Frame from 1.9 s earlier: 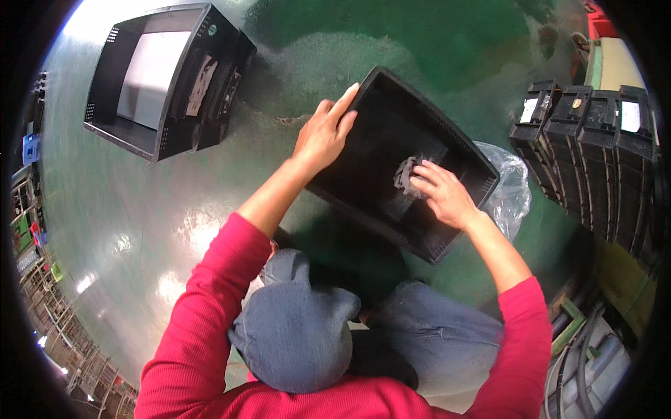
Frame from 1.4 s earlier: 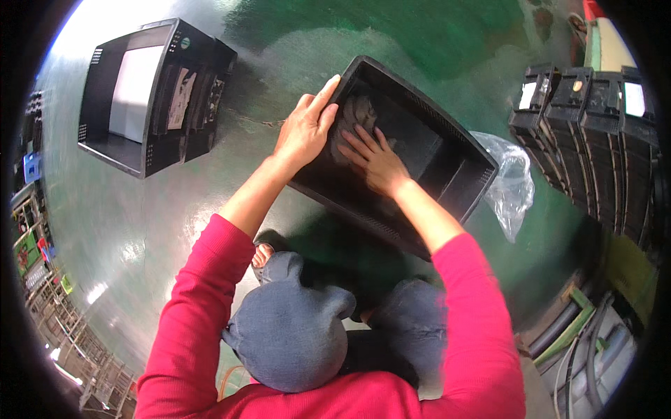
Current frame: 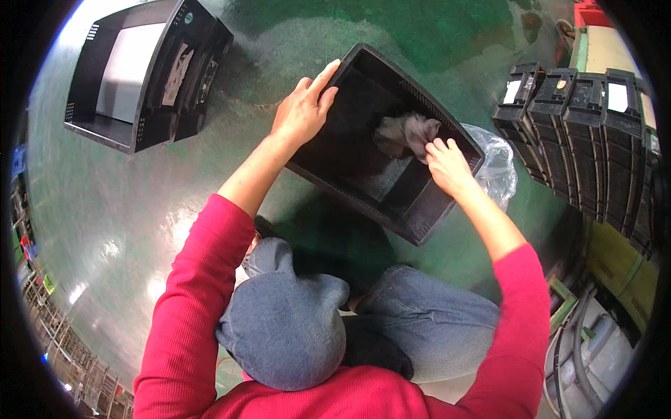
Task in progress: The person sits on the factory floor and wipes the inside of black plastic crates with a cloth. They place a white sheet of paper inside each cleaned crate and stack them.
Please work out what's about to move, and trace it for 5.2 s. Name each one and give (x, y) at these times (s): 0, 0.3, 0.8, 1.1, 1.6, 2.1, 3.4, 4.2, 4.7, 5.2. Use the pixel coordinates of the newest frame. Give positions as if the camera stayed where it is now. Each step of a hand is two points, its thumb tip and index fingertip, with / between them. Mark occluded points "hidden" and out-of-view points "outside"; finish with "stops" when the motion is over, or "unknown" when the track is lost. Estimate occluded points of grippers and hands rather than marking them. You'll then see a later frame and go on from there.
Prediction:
black plastic crate: (386, 145) (378, 153) (377, 152) (376, 153) (383, 124) (385, 127) (394, 130) (389, 151) (373, 169) (382, 117)
grey cloth: (407, 136) (404, 154) (394, 160) (394, 160) (386, 127) (430, 67) (428, 187) (404, 126) (382, 81) (426, 127)
left hand: (332, 91)/(334, 63) (333, 91)/(337, 65) (334, 91)/(338, 66) (335, 90)/(338, 67) (318, 84)/(315, 62) (320, 104)/(320, 63) (317, 99)/(316, 59) (303, 69)/(336, 81) (333, 84)/(342, 87) (310, 100)/(295, 84)
right hand: (433, 164)/(433, 160) (427, 189)/(430, 184) (385, 227)/(383, 225) (332, 182)/(330, 180) (354, 157)/(342, 132) (436, 73)/(444, 65) (443, 212)/(450, 207) (285, 138)/(290, 138) (393, 49)/(405, 50) (457, 110)/(460, 115)

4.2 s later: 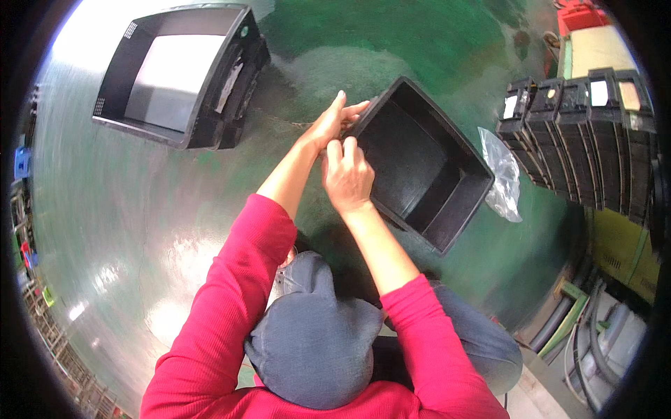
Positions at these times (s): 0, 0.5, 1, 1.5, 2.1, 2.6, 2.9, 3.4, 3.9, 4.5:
black plastic crate: (417, 166) (409, 181) (417, 129) (439, 120) (443, 120) (439, 120) (439, 122) (447, 130) (445, 134) (451, 130)
grey cloth: (429, 143) (411, 105) (451, 141) (378, 102) (401, 180) (454, 136) (455, 156) hidden hidden (405, 105)
left hand: (343, 92)/(369, 105) (372, 106)/(376, 110) (350, 120)/(335, 106) (354, 118)/(338, 107) (355, 118)/(340, 102) (354, 120)/(339, 98) (355, 122)/(343, 94) (361, 119)/(352, 93) stops
right hand: (332, 152)/(337, 152) (418, 78)/(427, 78) (474, 126)/(476, 130) (364, 126)/(360, 118) (416, 182)/(416, 179) (459, 133)/(461, 130) (455, 176)/(454, 169) (352, 170)/(348, 165) (370, 179)/(370, 176) (396, 97)/(403, 99)

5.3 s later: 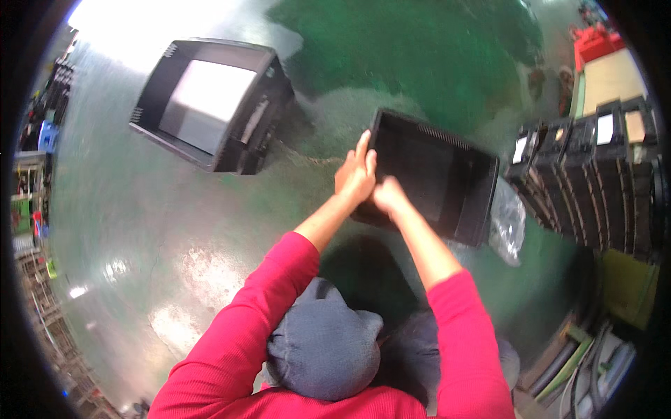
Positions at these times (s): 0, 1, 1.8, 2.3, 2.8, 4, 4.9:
black plastic crate: (428, 178) (179, 67) (180, 80) stops
grey cloth: hidden (416, 255) (335, 215) (354, 267) (300, 227) (257, 247) (316, 269)
black plastic crate: (647, 199) (647, 199) (647, 199) hidden hidden (390, 197) (390, 197)
white paper sheet: hidden hidden hidden hidden hidden (387, 188) (489, 179)
left hand: (373, 156)/(364, 136) (125, 142)/(106, 143) (362, 175)/(387, 167) (386, 219)/(402, 193) (308, 190)/(305, 146) (253, 227)/(259, 214) (333, 219)/(340, 247)
right hand: (366, 184)/(368, 182) (436, 259)/(423, 249) unknown

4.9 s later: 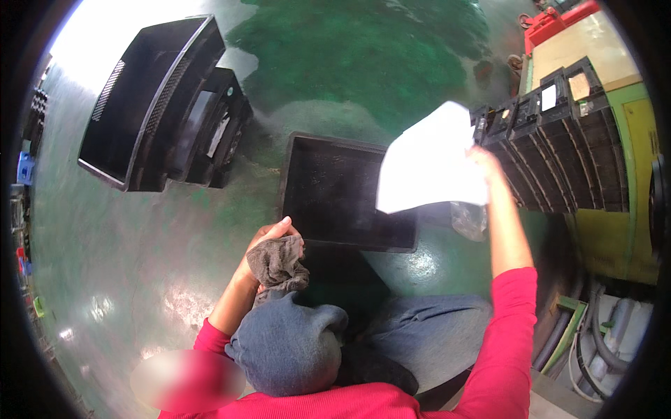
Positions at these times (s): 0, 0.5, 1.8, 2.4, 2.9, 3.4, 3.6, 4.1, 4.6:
black plastic crate: (150, 105) (150, 105) (150, 105) (177, 87) (146, 115) (140, 103) (140, 106) (149, 106) (135, 102)
grey cloth: (279, 264) (242, 256) (166, 309) (176, 309) (220, 238) (242, 228) (249, 208) (247, 181) (212, 194)
white paper sheet: (432, 162) (494, 145) (122, 116) (132, 101) stops
black crate with green sticker: (208, 128) (208, 128) (208, 128) (208, 128) (208, 128) (208, 128) (208, 128) (184, 160) (171, 141)
black plastic crate: (233, 141) (233, 141) (233, 141) (233, 141) (233, 141) (233, 141) (233, 141) (207, 174) (193, 151)
left hand: (288, 216)/(299, 241) (238, 205)/(254, 210) (148, 277)/(158, 274) (156, 274)/(170, 272) (200, 209)/(199, 199) (226, 196)/(228, 186) (237, 180)/(231, 169) (230, 157)/(225, 148) (202, 167)/(201, 162)
right hand: (468, 146)/(458, 151) (506, 122)/(509, 121) (169, 124)/(149, 96) (253, 25)/(271, 19) (207, 100)/(235, 105) (179, 108)/(210, 112) (177, 108)/(208, 119) (189, 109)/(216, 114) (396, 261)/(398, 242)

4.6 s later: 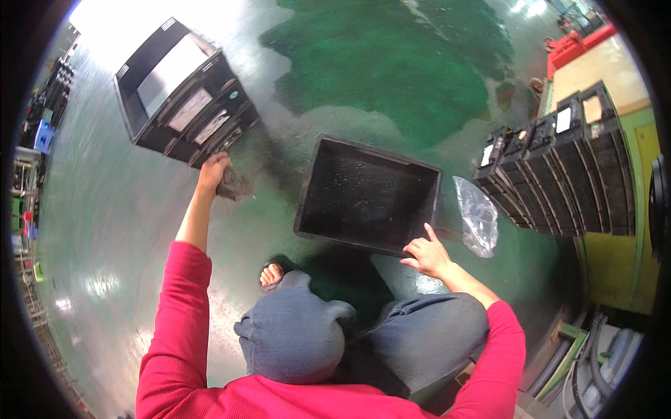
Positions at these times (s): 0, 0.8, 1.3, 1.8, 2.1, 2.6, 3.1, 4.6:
grey cloth: (234, 185) (259, 180) (275, 177) (267, 128) (274, 117) (307, 109) (354, 68) (386, 176)
black plastic crate: (369, 196) (438, 216) (445, 205) (409, 191) (406, 197) (401, 201) (401, 201) (421, 180)
left hand: (227, 159)/(227, 154) (242, 154)/(262, 158) (255, 158)/(278, 158) (247, 113)/(254, 113) (246, 93)/(256, 89) (313, 67)/(321, 72) (276, 85)/(280, 73) (364, 183)/(361, 158)
right hand: (405, 267)/(408, 249) (452, 278)/(448, 269) (471, 270)/(467, 258) (437, 260)/(442, 252) (427, 267)/(435, 252) (368, 116)/(371, 94) outside (374, 193)/(375, 174)

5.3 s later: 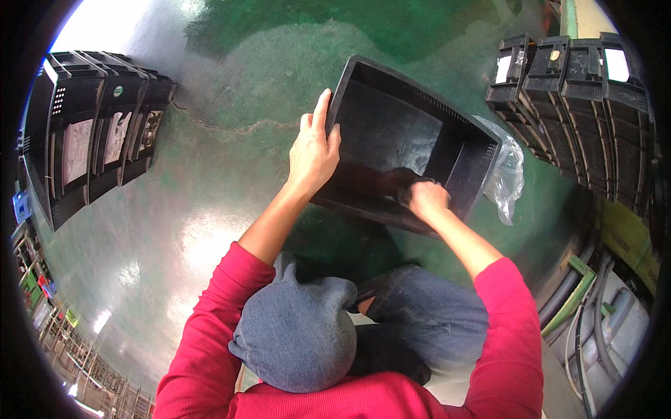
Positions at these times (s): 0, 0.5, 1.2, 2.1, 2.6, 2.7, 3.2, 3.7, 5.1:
grey cloth: (401, 184) (405, 180) (413, 116) (375, 151) (277, 188) (270, 119) (293, 143) (361, 70) (354, 122)
black plastic crate: (404, 147) (414, 153) (415, 149) (413, 149) (356, 153) (346, 155) (346, 150) (359, 146) (361, 157)
left hand: (335, 129)/(325, 94) (333, 129)/(324, 92) (338, 124)/(327, 93) (337, 124)/(321, 92) (280, 125)/(286, 108) (278, 125)/(285, 110) (283, 128)/(285, 115) (299, 144)/(274, 121) (299, 140)/(277, 115)
right hand: (414, 198)/(417, 197) (416, 180)/(411, 169) (418, 139)/(406, 123) (382, 169)/(384, 154) (280, 191)/(282, 182) (276, 123)/(284, 118) (288, 138)/(298, 127) (365, 72)/(370, 62) (369, 139)/(361, 127)

